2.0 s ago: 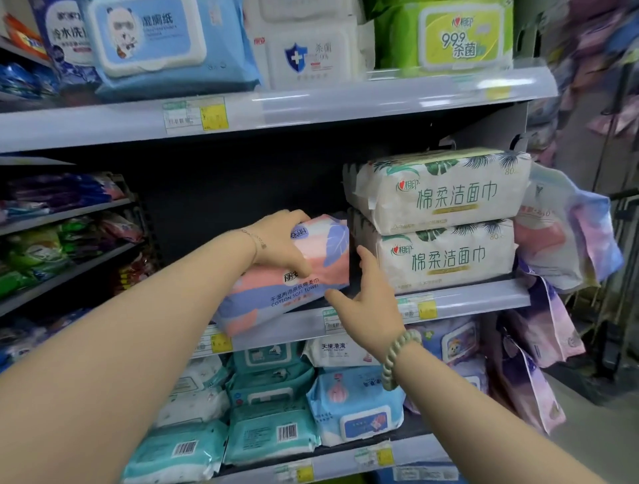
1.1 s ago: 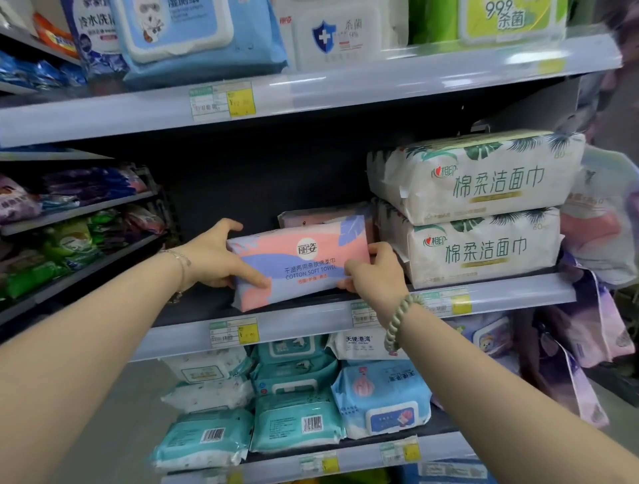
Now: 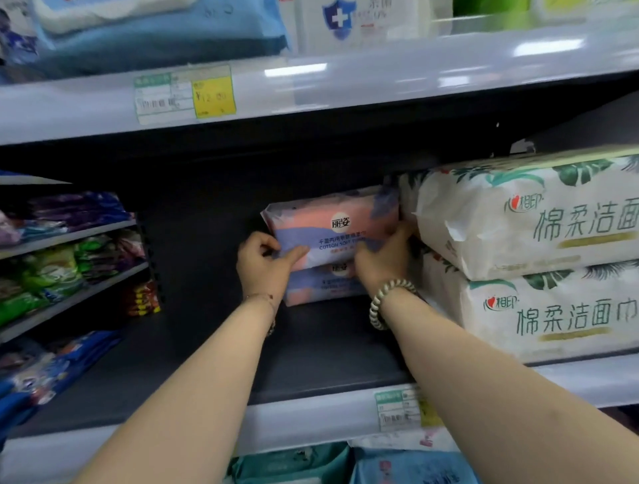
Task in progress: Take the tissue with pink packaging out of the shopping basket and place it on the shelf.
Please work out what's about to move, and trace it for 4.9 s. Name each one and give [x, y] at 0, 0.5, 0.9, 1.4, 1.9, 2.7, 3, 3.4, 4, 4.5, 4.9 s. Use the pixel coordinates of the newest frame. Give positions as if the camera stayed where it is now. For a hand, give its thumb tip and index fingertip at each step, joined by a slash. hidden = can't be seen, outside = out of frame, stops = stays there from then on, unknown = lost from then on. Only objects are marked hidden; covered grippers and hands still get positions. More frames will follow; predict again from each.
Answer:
left hand: [305, 248]/[280, 249] [307, 274]/[302, 241] [303, 280]/[297, 236] [311, 279]/[298, 234] [281, 289]/[286, 275] [504, 398]/[481, 367] outside outside outside outside outside
right hand: [364, 245]/[393, 224] [347, 265]/[361, 235] [341, 276]/[354, 243] [338, 282]/[353, 238] [325, 266]/[334, 264] [572, 390]/[562, 358] outside outside outside outside unknown

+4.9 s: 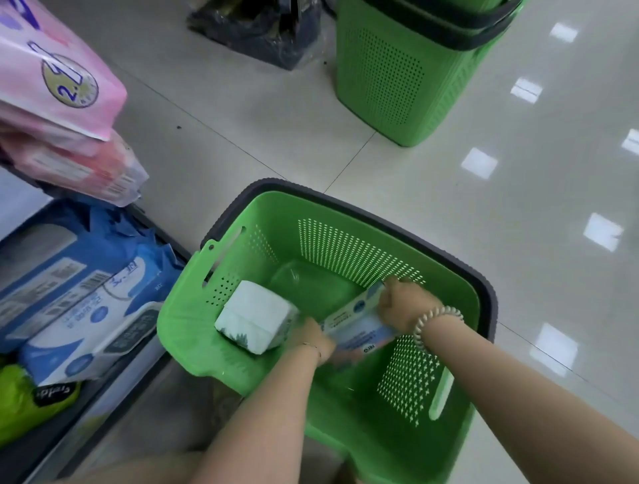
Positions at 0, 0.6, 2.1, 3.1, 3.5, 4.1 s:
pink and blue tissue pack: [357, 325] [352, 324] [338, 296] hidden hidden hidden
left hand: [329, 338]/[319, 331] [328, 342]/[329, 336] [281, 284]/[278, 288] unknown
right hand: [380, 300]/[383, 292] [372, 313]/[379, 301] [379, 263]/[397, 282] unknown

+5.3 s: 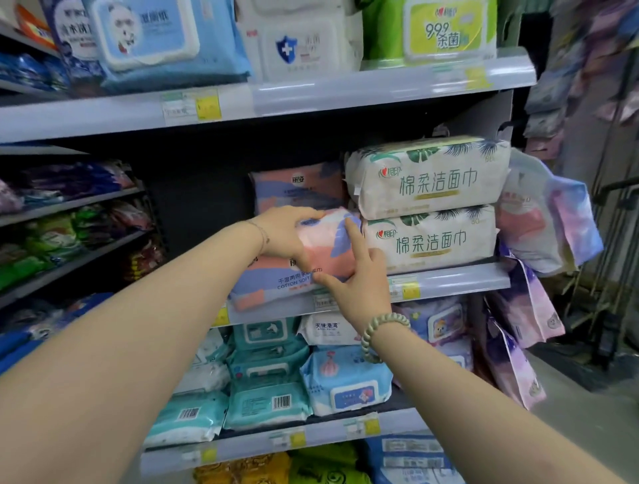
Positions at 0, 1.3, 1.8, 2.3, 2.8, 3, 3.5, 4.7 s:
pink and blue tissue pack: [295, 259] [303, 236] stops
left hand: [313, 269]/[325, 211] [274, 259]/[276, 251] [269, 251]/[266, 245] [256, 271]/[254, 254] [194, 342]/[189, 323] [158, 400]/[152, 375] outside outside
right hand: [313, 271]/[352, 213] [307, 261]/[322, 246] [309, 250]/[322, 248] [294, 254]/[298, 245] [227, 333]/[230, 318] [184, 389]/[186, 368] outside outside

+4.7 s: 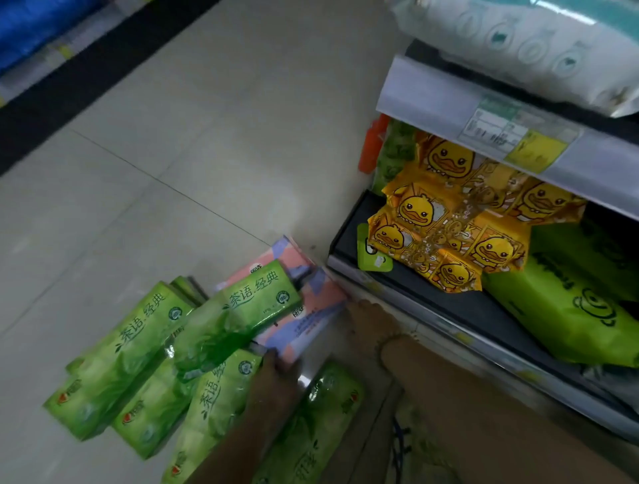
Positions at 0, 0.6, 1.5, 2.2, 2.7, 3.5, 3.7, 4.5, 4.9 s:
pink and blue tissue pack: [305, 317] [310, 320] [328, 353] [324, 322] [323, 245] hidden hidden hidden hidden
left hand: [295, 366]/[284, 348] [300, 358]/[291, 355] [305, 363]/[285, 368] [283, 323]/[253, 318] [205, 272]/[150, 258] unknown
right hand: [346, 327]/[348, 300] [331, 326]/[339, 298] [356, 350]/[371, 335] [378, 325]/[391, 306] [464, 271]/[476, 212] unknown

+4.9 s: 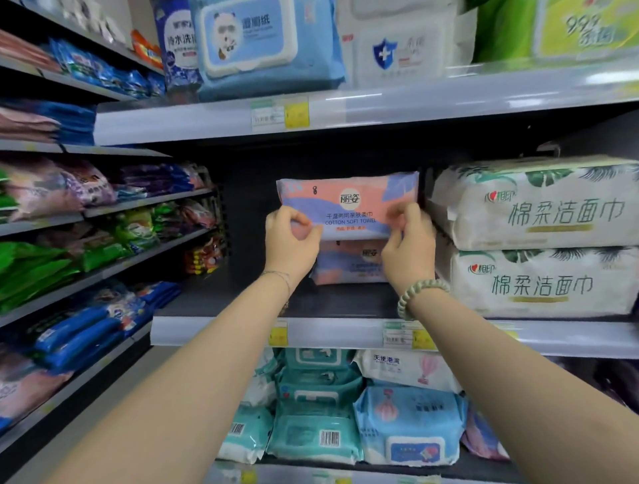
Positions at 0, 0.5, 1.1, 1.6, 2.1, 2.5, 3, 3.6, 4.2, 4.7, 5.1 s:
pink and blue tissue pack: [348, 207] [361, 202] [366, 207] stops
left hand: [316, 227]/[307, 225] [329, 230]/[326, 200] [323, 243]/[327, 219] [294, 272]/[289, 252] [185, 414]/[180, 389] outside outside outside outside outside outside
right hand: [402, 234]/[391, 215] [392, 248]/[392, 212] [377, 246]/[389, 227] [321, 267]/[322, 255] [189, 424]/[184, 390] outside outside outside outside outside outside

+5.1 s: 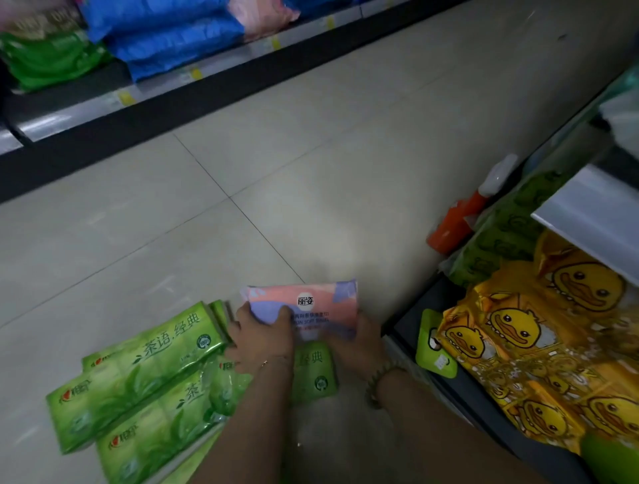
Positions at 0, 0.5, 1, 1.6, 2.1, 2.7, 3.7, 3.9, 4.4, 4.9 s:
pink and blue tissue pack: [303, 308] [279, 235] outside hidden hidden hidden hidden hidden hidden hidden
left hand: [285, 307]/[245, 304] [243, 236]/[204, 242] outside unknown
right hand: [316, 339]/[331, 320] [318, 262]/[345, 238] [370, 78]/[470, 33] unknown

